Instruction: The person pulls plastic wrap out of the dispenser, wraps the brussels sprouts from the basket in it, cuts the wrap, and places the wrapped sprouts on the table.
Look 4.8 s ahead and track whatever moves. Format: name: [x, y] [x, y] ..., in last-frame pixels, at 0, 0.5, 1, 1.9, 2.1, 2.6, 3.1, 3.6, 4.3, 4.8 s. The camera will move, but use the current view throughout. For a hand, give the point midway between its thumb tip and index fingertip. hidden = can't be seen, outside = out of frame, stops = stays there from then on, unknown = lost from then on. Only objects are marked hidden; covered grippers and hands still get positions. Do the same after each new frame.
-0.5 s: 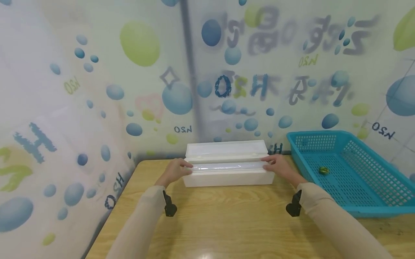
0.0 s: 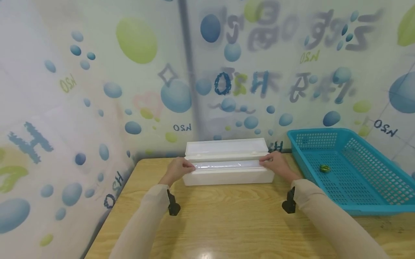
clear plastic wrap sheet: [228, 165] [227, 163] [227, 160] [227, 153] [228, 151] [228, 148] [227, 146] [227, 144] [228, 142] [228, 148]
left hand: [191, 169] [190, 164] [190, 157] [185, 148] [184, 145] [181, 140] [178, 135] [176, 132] [172, 129] [172, 145]
right hand: [257, 162] [257, 157] [258, 154] [260, 143] [262, 140] [265, 133] [268, 129] [271, 126] [274, 121] [278, 132]

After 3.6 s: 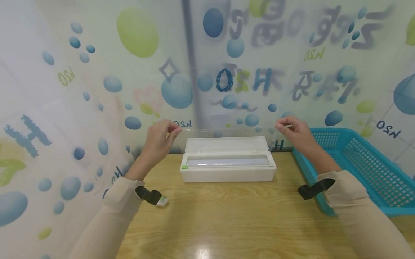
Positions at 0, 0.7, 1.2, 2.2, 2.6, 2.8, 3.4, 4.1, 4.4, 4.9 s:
clear plastic wrap sheet: [228, 142] [229, 140] [229, 147] [233, 175] [232, 184] [231, 186] [234, 199] [233, 205] stops
left hand: [177, 129] [173, 126] [172, 142] [176, 189] [179, 201] [180, 206] [193, 224] [193, 232] stops
right hand: [273, 125] [276, 120] [280, 131] [287, 171] [284, 185] [281, 192] [275, 213] [273, 225] [273, 226] [287, 215]

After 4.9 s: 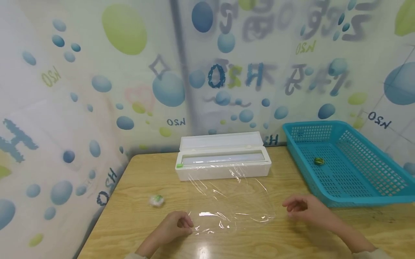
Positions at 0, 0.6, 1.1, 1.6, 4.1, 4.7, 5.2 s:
green brussels sprout: [319, 161] [319, 161] [319, 161] [319, 161] hidden [306, 129] [282, 131]
right hand: [282, 210] [306, 171] [314, 151] [320, 143] unknown

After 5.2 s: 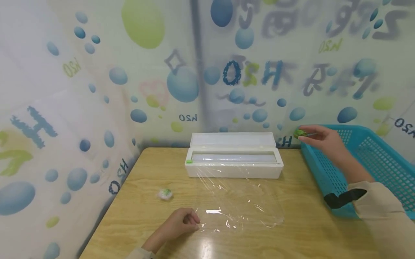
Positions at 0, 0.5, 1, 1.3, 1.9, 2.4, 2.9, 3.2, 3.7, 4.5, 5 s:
green brussels sprout: [299, 134] [272, 157] [250, 184] [240, 195] [235, 206] [235, 209] stops
right hand: [296, 134] [269, 158] [246, 184] [236, 195] [230, 207] [231, 210] [231, 210] [235, 206] [258, 211] [272, 224] [271, 221]

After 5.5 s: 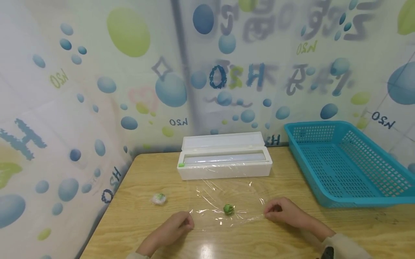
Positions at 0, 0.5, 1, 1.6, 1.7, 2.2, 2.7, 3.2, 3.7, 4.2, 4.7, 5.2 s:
green brussels sprout: [228, 209] [228, 209] [229, 206] [229, 201] [229, 201] [227, 201] [227, 202] [227, 202] [227, 202] [228, 199] [227, 196] [227, 194]
clear plastic wrap sheet: [228, 198] [227, 192] [226, 189] [227, 188] [226, 188] [226, 188] [226, 189] [226, 188] [226, 186] [227, 185] [226, 183] [225, 182]
left hand: [189, 227] [189, 212] [188, 201] [189, 204] [188, 204] [185, 205] [182, 206] [199, 203] [223, 203] [223, 199] [222, 196] [222, 195]
right hand: [261, 214] [258, 200] [257, 196] [258, 198] [258, 198] [260, 197] [260, 197] [237, 202] [225, 201] [225, 198] [223, 196] [223, 193]

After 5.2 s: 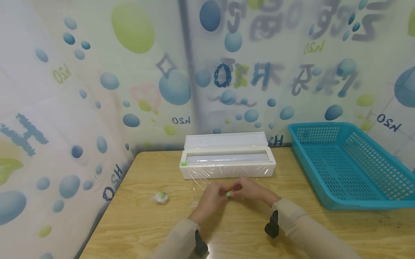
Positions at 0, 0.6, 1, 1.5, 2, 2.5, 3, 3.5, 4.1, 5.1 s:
green brussels sprout: [229, 194] [228, 192] [228, 190] [228, 189] [229, 187] [228, 185] [228, 184] [228, 182] stops
left hand: [225, 195] [224, 193] [225, 192] [224, 191] [224, 189] [224, 186] [223, 186] [224, 185] [222, 181] [221, 182]
right hand: [225, 193] [225, 193] [225, 191] [225, 189] [224, 188] [224, 187] [225, 186] [226, 183] stops

